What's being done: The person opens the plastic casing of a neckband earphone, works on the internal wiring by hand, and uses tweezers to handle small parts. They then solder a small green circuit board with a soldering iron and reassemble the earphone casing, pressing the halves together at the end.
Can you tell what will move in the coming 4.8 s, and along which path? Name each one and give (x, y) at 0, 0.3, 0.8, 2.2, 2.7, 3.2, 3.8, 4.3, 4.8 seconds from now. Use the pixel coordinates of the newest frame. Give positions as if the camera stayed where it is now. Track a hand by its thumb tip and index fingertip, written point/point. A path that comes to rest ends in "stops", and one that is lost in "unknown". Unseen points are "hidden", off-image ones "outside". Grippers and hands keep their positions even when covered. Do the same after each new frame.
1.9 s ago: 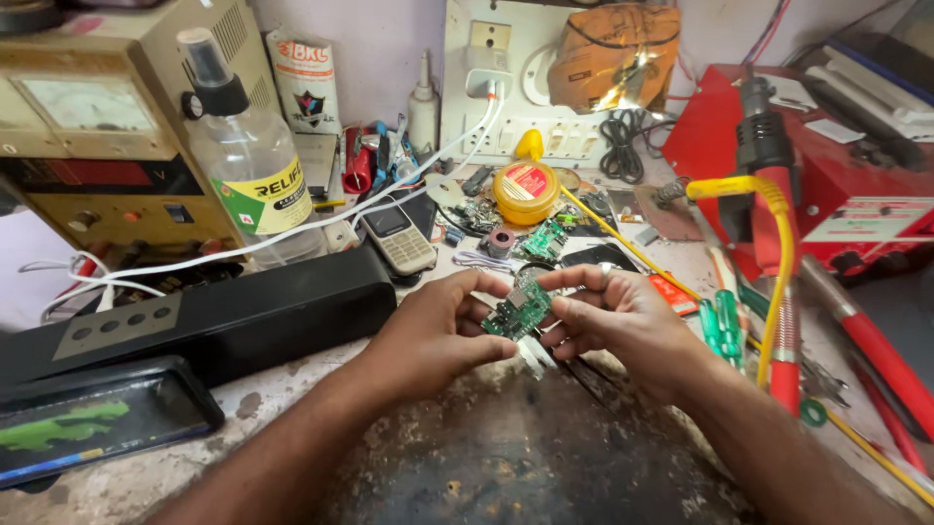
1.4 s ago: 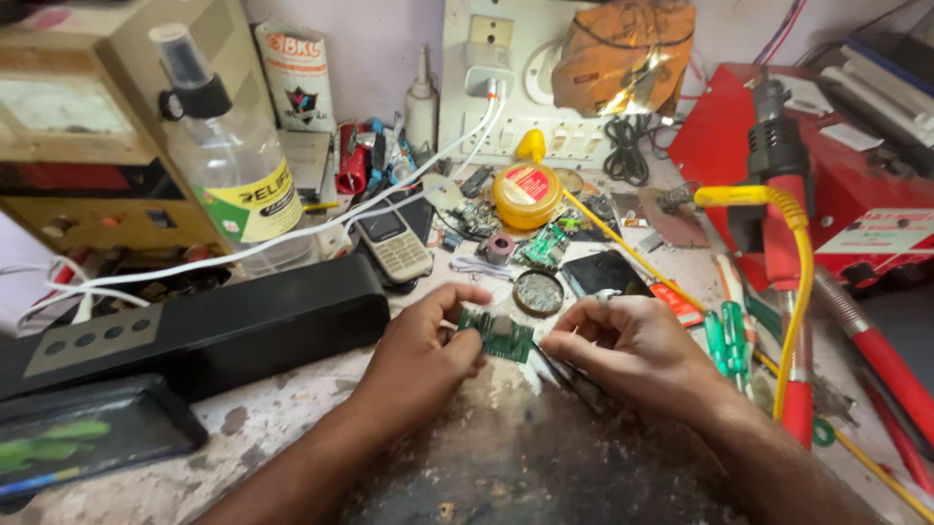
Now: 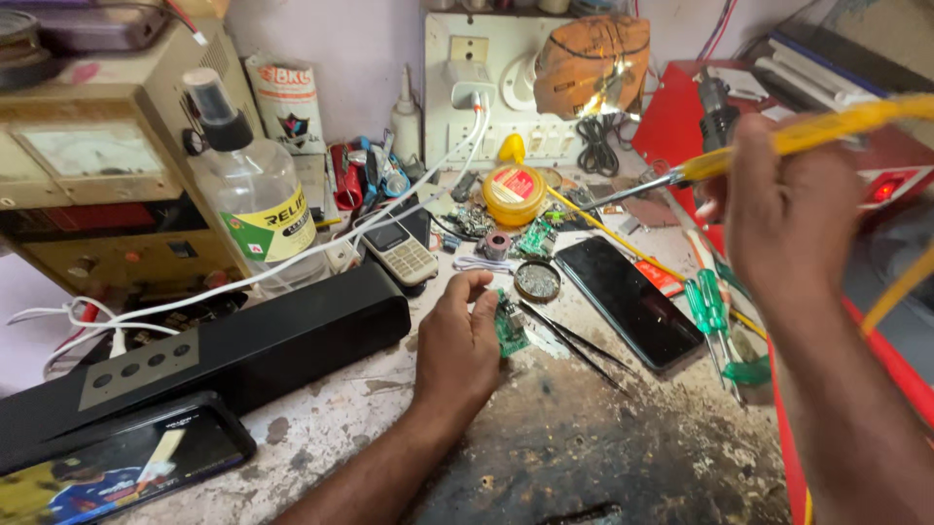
small green circuit board: (508, 325) (500, 316) (488, 337) (499, 331) (490, 328) (492, 356) (493, 351) stops
yellow soldering iron: (708, 165) (636, 216) (633, 233) (688, 212) (684, 217) (676, 240) (668, 241) (657, 232) (649, 237)
left hand: (495, 295)/(488, 278) (500, 305)/(480, 278) (501, 356)/(487, 311) (530, 359)/(491, 289) (484, 320)/(488, 319) (503, 327)/(478, 297) (518, 383)/(466, 296) (499, 372)/(470, 288) (509, 378)/(478, 330)
right hand: (720, 136)/(705, 194) (669, 173)/(655, 203) (660, 205)/(649, 220) (752, 189)/(710, 210) (758, 188)/(713, 214) (736, 195)/(697, 230) (719, 203)/(688, 228) (707, 198)/(683, 218) (687, 208)/(667, 220)

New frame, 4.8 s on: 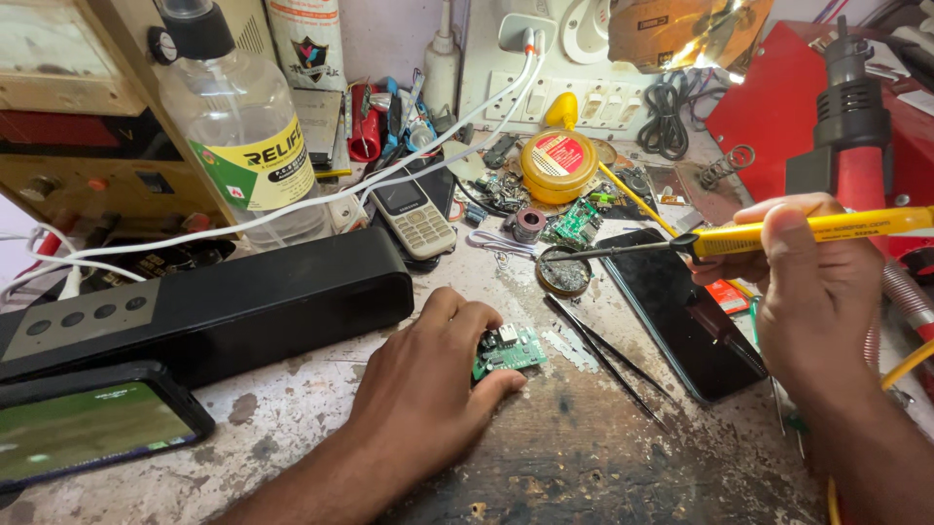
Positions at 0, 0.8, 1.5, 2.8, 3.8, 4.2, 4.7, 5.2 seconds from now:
small green circuit board: (509, 350) (506, 348) (509, 354) (531, 334) (506, 352) (503, 349) (574, 381) (582, 387)
yellow soldering iron: (722, 242) (756, 288) (743, 292) (778, 276) (760, 276) (744, 262) (662, 299) (669, 302)
thin black foam strip: hidden hidden hidden hidden (507, 352) (507, 346) (578, 385) (585, 396)
left hand: (519, 386)/(491, 322) (522, 395)/(495, 318) (510, 413)/(497, 300) (489, 330)/(516, 335) (517, 350)/(490, 304) (550, 412)/(478, 293) (573, 440)/(573, 337) (582, 368)/(579, 342)
right hand: (781, 211)/(747, 223) (869, 231)/(811, 275) (848, 225)/(788, 276) (896, 246)/(835, 269) (906, 247)/(831, 266) (810, 256)/(782, 243) (621, 345)/(633, 307) (619, 350)/(648, 315)

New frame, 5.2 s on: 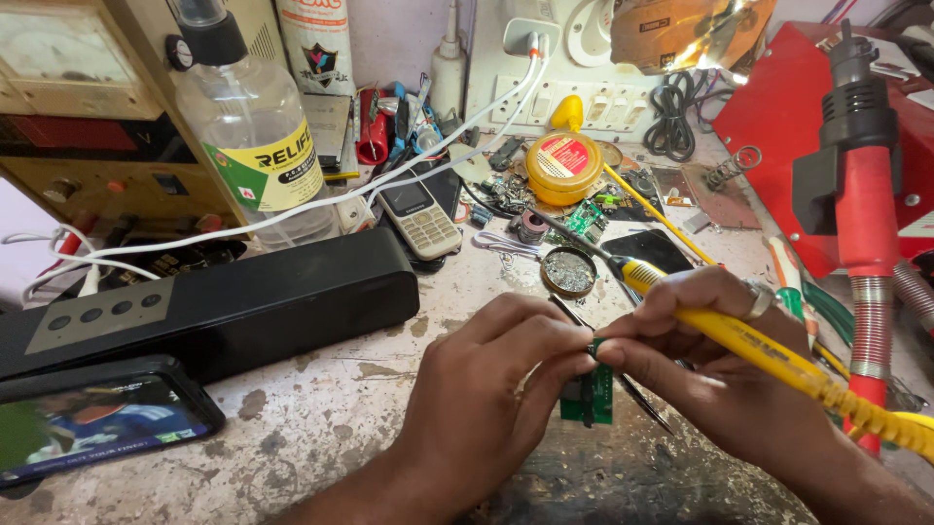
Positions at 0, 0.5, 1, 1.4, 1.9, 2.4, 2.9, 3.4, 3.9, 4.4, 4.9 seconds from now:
small green circuit board: (587, 386) (618, 345) (620, 362) (610, 363) (527, 342) (526, 324) (514, 330) (517, 324) (519, 321) (523, 325) (526, 318)
yellow soldering iron: (674, 302) (717, 264) (713, 270) (703, 276) (743, 243) (768, 244) (729, 251) (703, 256) (758, 281) (722, 304) (730, 294)
thin black foam strip: (587, 391) (542, 370) (511, 356) (546, 313) (546, 313) (546, 313) (546, 313) (546, 313) (546, 313) hidden hidden
left hand: (586, 366)/(582, 340) (602, 438)/(618, 418) (512, 375)/(497, 366) (566, 383)/(546, 343) (519, 351)/(517, 321) (524, 357)/(514, 313) (523, 354)/(514, 298) (489, 312)/(503, 300) (496, 320)/(513, 303) (496, 319)/(520, 306) (510, 347)/(519, 304)
right hand: (624, 350)/(653, 315) (653, 314)/(699, 272) (658, 323)/(704, 281) (648, 326)/(692, 287) (781, 259)/(768, 231) (858, 222)/(820, 239) (752, 234)/(743, 239) (715, 244)/(714, 242) (815, 263)/(796, 265) (786, 293)/(777, 295) (798, 273)/(778, 282)

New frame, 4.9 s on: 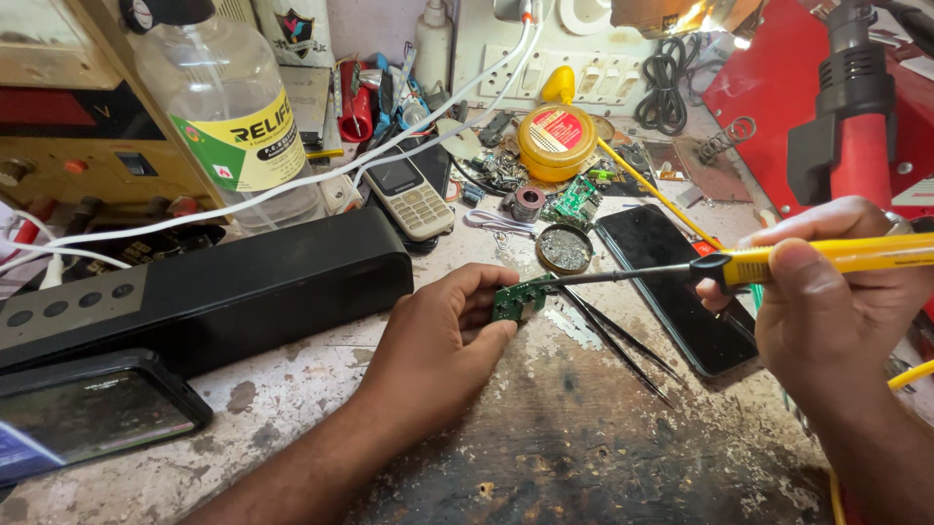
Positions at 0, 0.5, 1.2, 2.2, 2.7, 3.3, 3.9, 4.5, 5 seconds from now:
yellow soldering iron: (730, 267) (730, 264) (729, 265) (726, 266) (731, 264) (719, 278) (712, 281) stops
right hand: (799, 243)/(777, 253) (799, 238)/(775, 255) (801, 239)/(777, 254) (794, 235)/(772, 255) (803, 233)/(778, 255) (785, 266)/(781, 268) (774, 262)/(776, 273) (773, 276)/(798, 267) (780, 275)/(789, 276)

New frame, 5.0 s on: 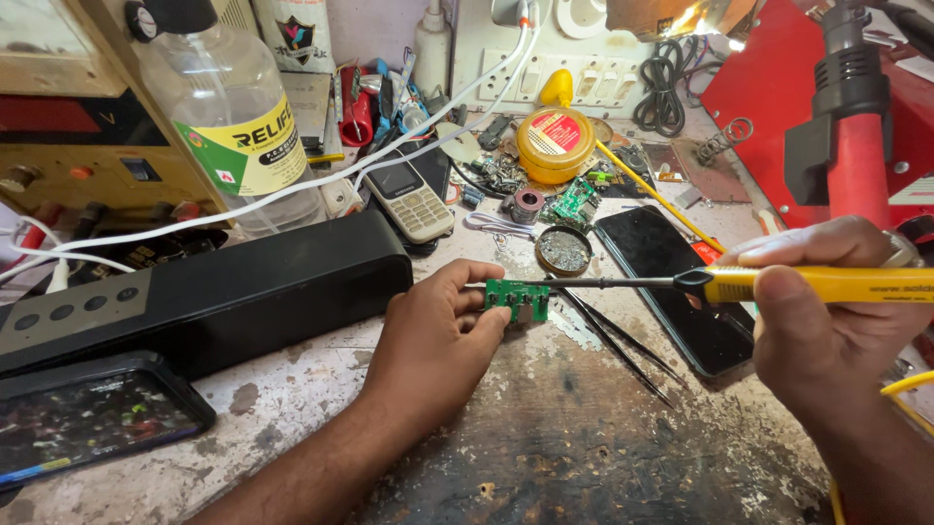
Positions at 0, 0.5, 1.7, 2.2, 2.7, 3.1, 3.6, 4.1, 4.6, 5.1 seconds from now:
yellow soldering iron: (711, 284) (701, 286) (699, 294) (698, 298) (697, 298) (695, 306) (688, 313) (751, 276) (706, 308) (709, 305)
left hand: (505, 315)/(501, 278) (504, 314)/(501, 274) (503, 314)/(501, 275) (502, 313)/(500, 272) (503, 312)/(498, 273) (502, 311)/(493, 268) (501, 309)/(494, 279) (487, 300)/(488, 257) (491, 299)/(486, 279) (491, 299)/(492, 279)
right hand: (778, 273)/(787, 275) (764, 273)/(767, 272) (754, 283)/(759, 281) (750, 294)/(756, 283) (748, 296)/(758, 286) (744, 308)/(760, 281) (724, 324)/(745, 292) (802, 272)/(804, 270) (737, 305)/(754, 282) (744, 309)/(761, 281)

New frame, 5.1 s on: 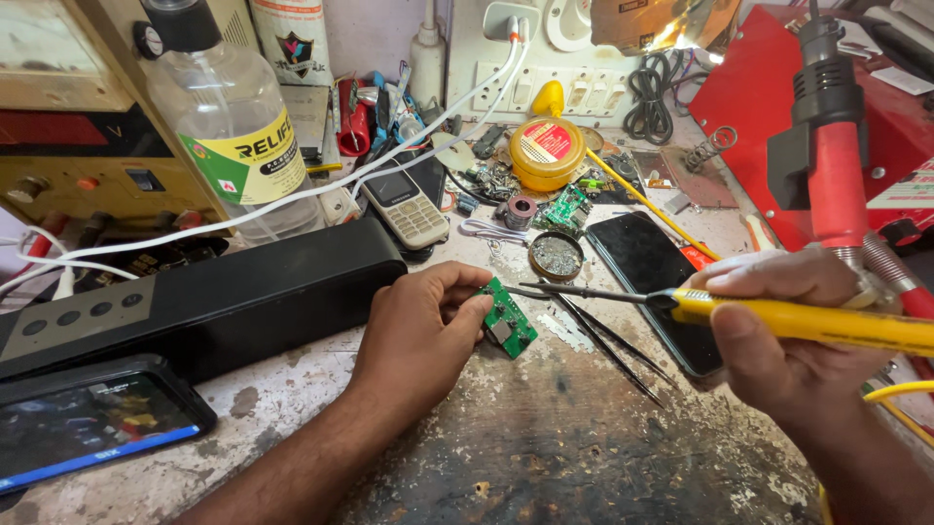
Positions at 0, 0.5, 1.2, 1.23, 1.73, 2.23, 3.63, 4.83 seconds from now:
yellow soldering iron: (693, 305) (685, 314) (836, 167) (838, 161) (813, 106) (770, 143) stops
left hand: (486, 304)/(487, 284) (485, 304)/(487, 284) (513, 335)/(501, 272) (519, 347)/(501, 273) (533, 355)/(513, 263) (514, 321)/(518, 270) (491, 296)/(494, 266) (491, 268)/(528, 259)
right hand: (729, 310)/(745, 282) (721, 314)/(735, 288) (887, 148)/(875, 151) (893, 138)/(880, 144) (815, 91)/(845, 92) (667, 272)/(679, 240) outside (596, 310)/(579, 263)

